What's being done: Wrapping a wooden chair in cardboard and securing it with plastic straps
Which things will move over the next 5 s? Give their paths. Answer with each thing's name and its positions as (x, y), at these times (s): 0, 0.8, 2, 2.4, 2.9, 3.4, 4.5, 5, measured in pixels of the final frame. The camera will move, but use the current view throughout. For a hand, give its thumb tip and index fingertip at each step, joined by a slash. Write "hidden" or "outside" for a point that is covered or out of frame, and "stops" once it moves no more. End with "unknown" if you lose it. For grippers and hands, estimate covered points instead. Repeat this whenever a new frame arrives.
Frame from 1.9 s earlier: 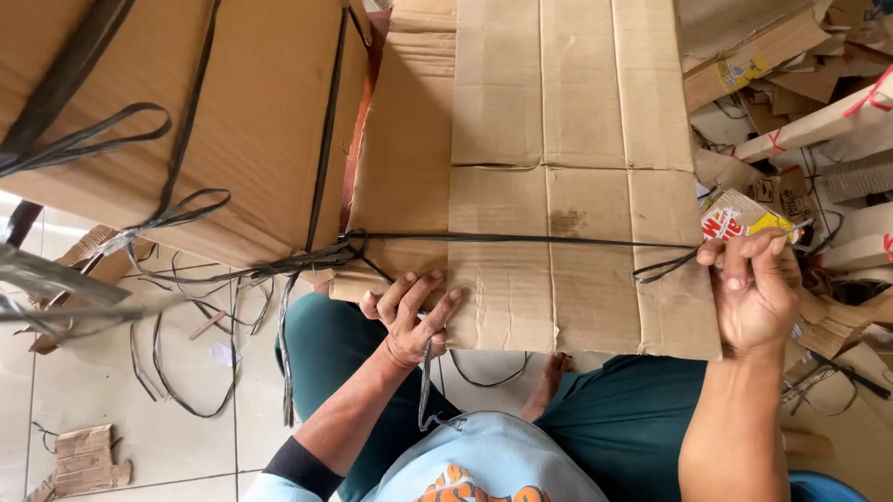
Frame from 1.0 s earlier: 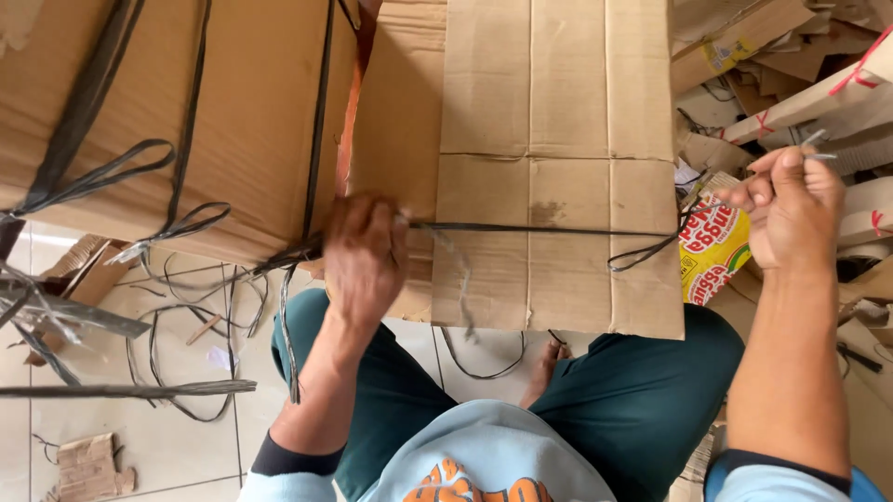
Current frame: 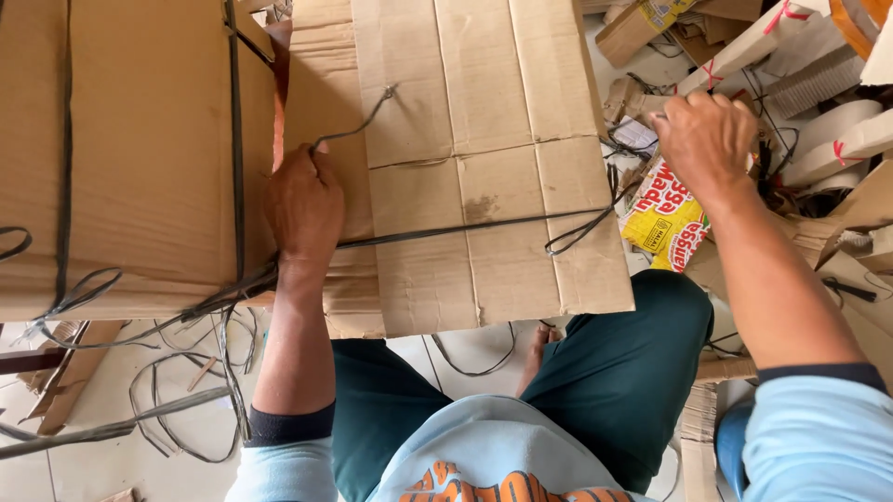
black plastic strap: (342, 134) (336, 79) (310, 32) (302, 27) outside outside outside (345, 30)
left hand: (317, 148)/(322, 177) (310, 92)/(320, 104) (323, 28)/(340, 53) (312, 35)/(313, 53) outside (300, 4)/outside outside (413, 19)/(416, 12)
right hand: (650, 113)/(678, 130) (646, 53)/(658, 74) outside outside outside/(554, 1) outside/(556, 2) outside/(545, 6) outside/(531, 11)

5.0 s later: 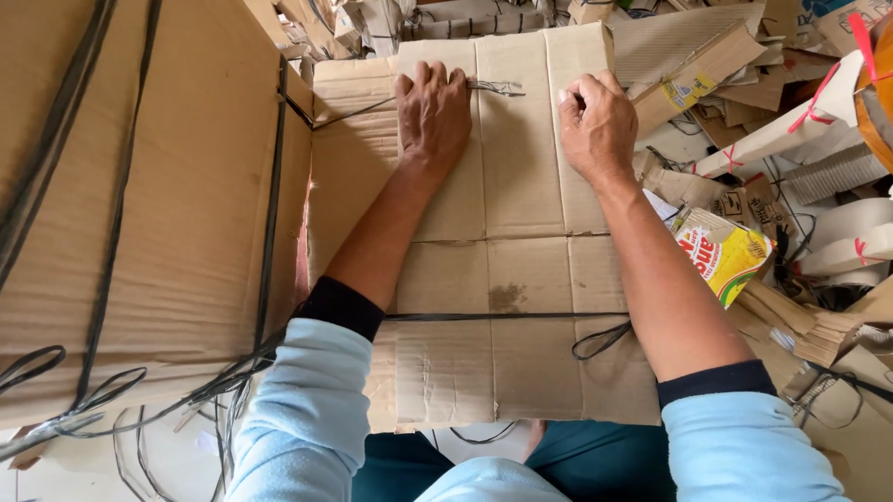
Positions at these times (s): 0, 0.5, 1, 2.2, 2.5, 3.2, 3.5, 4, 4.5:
black plastic strap: (384, 102) (410, 112) (426, 113) (444, 114) (440, 104) (493, 111) (496, 108) (500, 117) (505, 117)
left hand: (450, 96)/(453, 89) (488, 80)/(478, 93) (499, 124)/(498, 113) (516, 94)/(520, 61) (518, 97)/(516, 63) (615, 97)/(607, 90) (617, 97)/(594, 101) (625, 90)/(595, 131) (630, 75)/(609, 130)
right hand: (567, 92)/(568, 104) (555, 101)/(550, 104) (493, 77)/(484, 74) (518, 82)/(533, 112) (526, 80)/(537, 80) (635, 95)/(631, 117) (647, 86)/(629, 103) (648, 107)/(637, 121) (635, 119)/(642, 94)

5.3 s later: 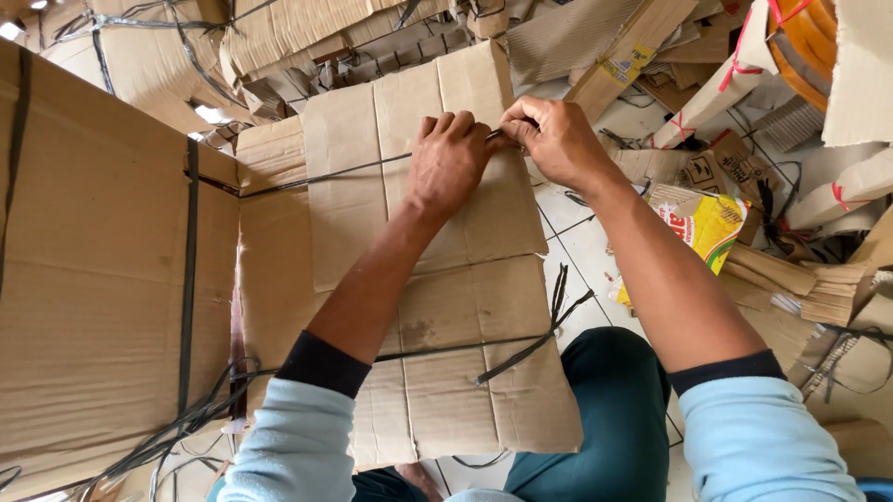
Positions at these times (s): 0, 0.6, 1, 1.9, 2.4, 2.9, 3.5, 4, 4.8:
left hand: (505, 141)/(481, 141) (473, 125)/(462, 134) (491, 102)/(494, 123) (492, 93)/(495, 115) (508, 83)/(517, 112) (519, 127)/(530, 123) (528, 133)/(527, 133) (530, 129)/(531, 127) (513, 115)/(512, 117)
right hand: (501, 124)/(504, 131) (513, 123)/(528, 138) (524, 121)/(519, 144) (534, 116)/(529, 141) (519, 131)/(520, 160) (535, 127)/(530, 150) (550, 110)/(539, 131) (533, 112)/(526, 126) (524, 123)/(529, 133)

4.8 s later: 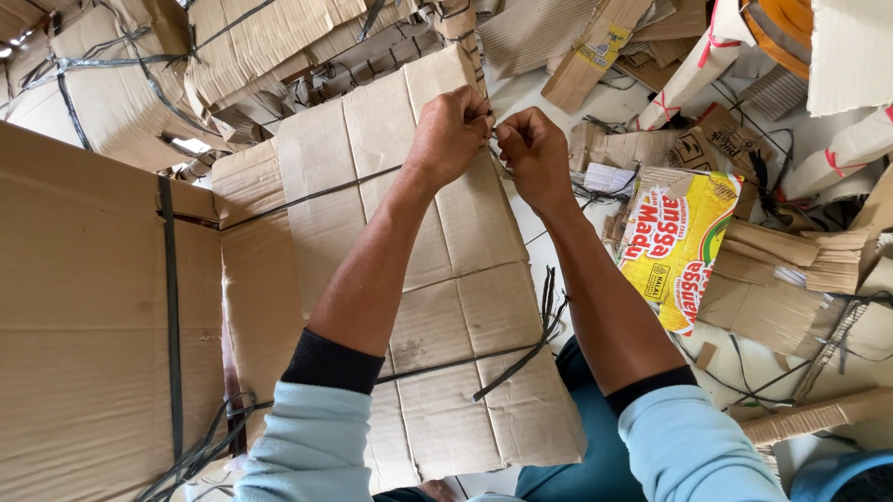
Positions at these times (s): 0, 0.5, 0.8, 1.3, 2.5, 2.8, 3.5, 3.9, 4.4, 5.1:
left hand: (487, 121)/(485, 123) (477, 128)/(481, 128) (477, 129)/(481, 127) (484, 124)/(485, 122) (467, 141)/(468, 77) (476, 139)/(459, 75) (475, 143)/(459, 80) (465, 153)/(464, 83) (466, 154)/(454, 93) (387, 366)/(360, 307)
right hand: (498, 128)/(505, 138) (508, 133)/(512, 136) (507, 138)/(498, 134) (507, 139)/(498, 133) (497, 147)/(489, 135) (497, 139)/(490, 131) (495, 117)/(493, 128) (497, 118)/(496, 133) (515, 111)/(498, 109) (568, 286)/(554, 233)

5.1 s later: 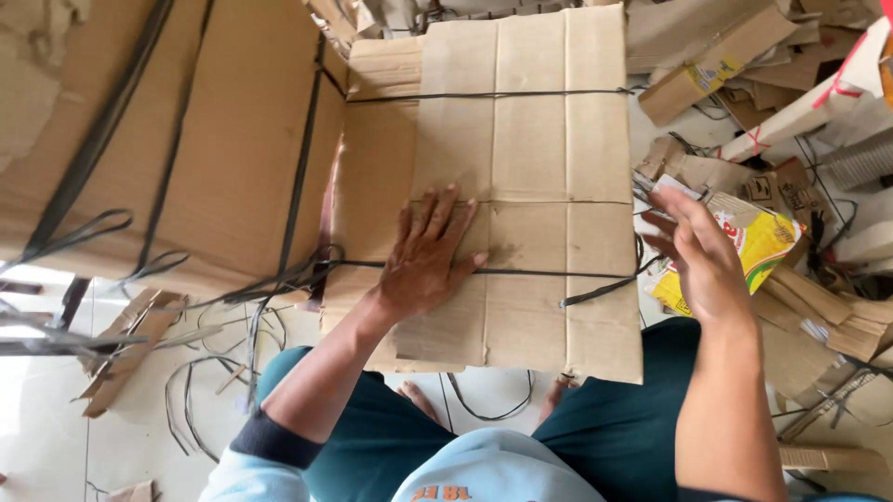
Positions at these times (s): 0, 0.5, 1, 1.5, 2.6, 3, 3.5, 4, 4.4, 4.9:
cardboard-wrapped wooden chair: (412, 199) (412, 199) (412, 199) (412, 199) (412, 199) (412, 199) (411, 179) (357, 190) (353, 193) (349, 196)
black plastic strap: (494, 95) (494, 95) (494, 95) (494, 95) (494, 95) (494, 95) (498, 77) (474, 115) (472, 126) (469, 127)
left hand: (482, 258)/(473, 200) (361, 318)/(335, 286) (439, 358)/(430, 292) (451, 331)/(447, 283) (444, 327)/(436, 269) (424, 322)/(365, 283) (383, 294)/(322, 287) (301, 291)/(248, 266) (303, 330)/(256, 333) (355, 342)/(354, 332)
right hand: (680, 229)/(665, 191) (625, 303)/(637, 258) (560, 328)/(593, 267) (543, 365)/(547, 289) (605, 282)/(677, 236) (653, 269)/(650, 238) (641, 278)/(618, 269) (509, 380)/(501, 334) (611, 281)/(597, 271) (515, 106)/(537, 62)

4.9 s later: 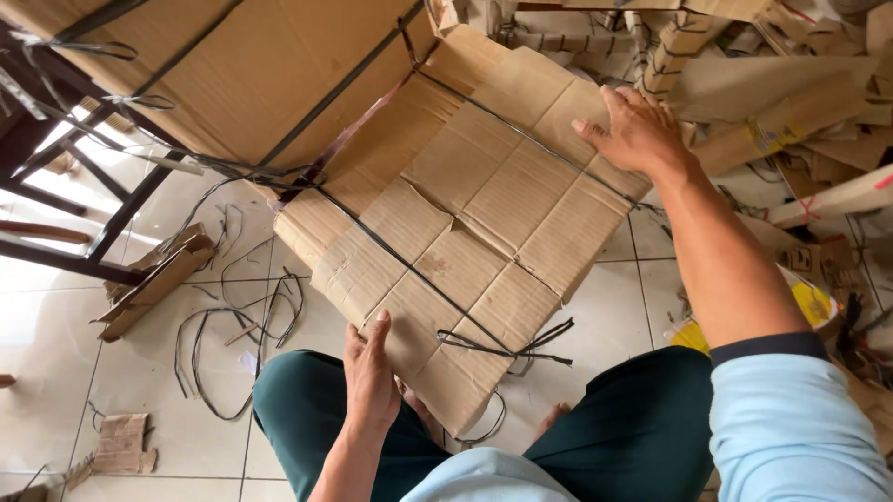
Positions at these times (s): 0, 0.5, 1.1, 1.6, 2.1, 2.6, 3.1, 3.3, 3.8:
cardboard-wrapped wooden chair: (400, 176) (401, 179) (395, 192) (407, 185) (408, 176) (428, 151) stops
black plastic strap: (525, 135) (531, 153) (530, 204) (537, 204) (542, 202) (561, 202) stops
left hand: (382, 311)/(379, 303) (376, 296)/(368, 303) (310, 269)/(277, 261) (324, 206)/(303, 228) (319, 178)/(307, 207) (336, 135)/(330, 170) (325, 189)/(314, 210) (335, 179)/(325, 217) (333, 181)/(331, 207)
right hand: (577, 122)/(606, 85) (586, 129)/(622, 151) (611, 230)/(646, 207) (551, 140)/(577, 136) (557, 112)/(567, 149) (590, 104)/(595, 146) (615, 167)/(639, 168) (604, 164)/(632, 196) (601, 148)/(633, 196)

